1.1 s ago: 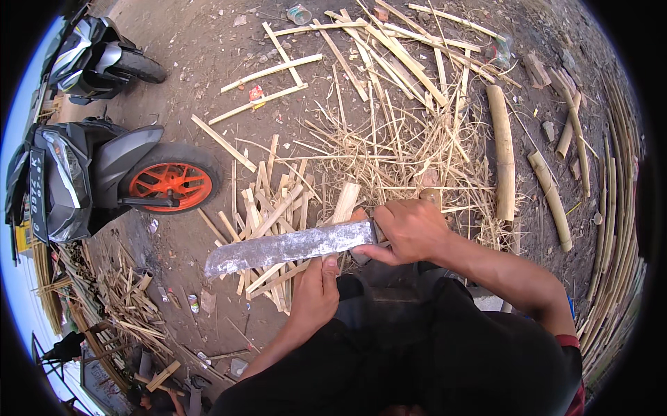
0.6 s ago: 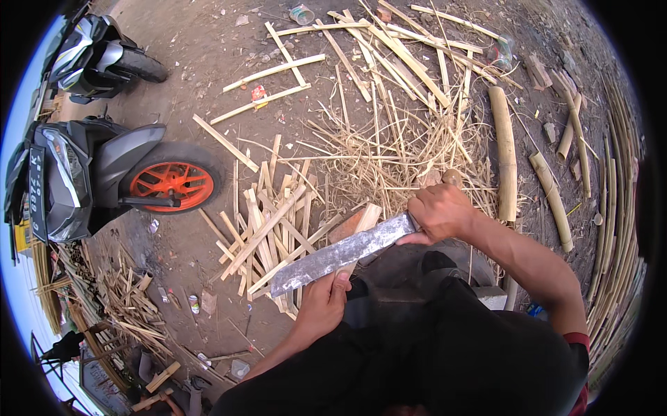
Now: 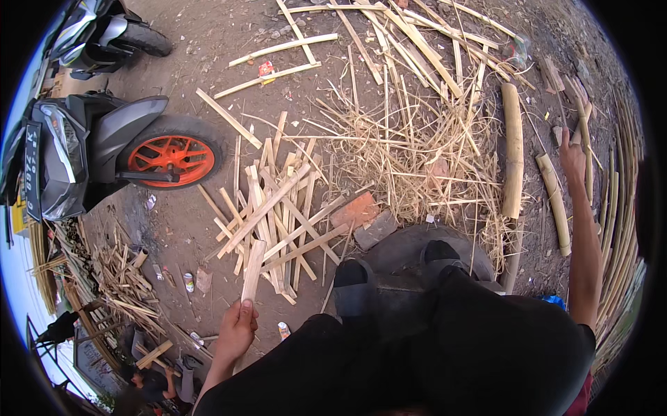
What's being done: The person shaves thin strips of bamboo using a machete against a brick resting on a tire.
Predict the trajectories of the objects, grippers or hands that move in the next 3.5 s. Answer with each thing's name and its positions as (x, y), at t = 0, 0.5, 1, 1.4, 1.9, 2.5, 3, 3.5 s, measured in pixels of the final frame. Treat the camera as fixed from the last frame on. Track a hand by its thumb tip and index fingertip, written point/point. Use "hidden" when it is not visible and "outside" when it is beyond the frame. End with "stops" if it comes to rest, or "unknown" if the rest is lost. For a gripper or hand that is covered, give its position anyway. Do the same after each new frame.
machete: (563, 116) (331, 195) (379, 206) (391, 228) (405, 237) (414, 240) (417, 240) (419, 238)
flat pale bamboo strip: (248, 296) (334, 235) (378, 238) (393, 249) (392, 259) stops
left hand: (251, 300)/(259, 314) (334, 238)/(336, 245) (383, 232)/(382, 248) (402, 241)/(398, 259) (401, 249)/(397, 267) stops
right hand: (552, 122)/(559, 136) (386, 217)/(405, 215) (411, 224)/(429, 223) (427, 242)/(443, 244) (434, 252)/(448, 257) (439, 251)/(456, 259) (440, 246)/(458, 253) (443, 253)/(460, 259)

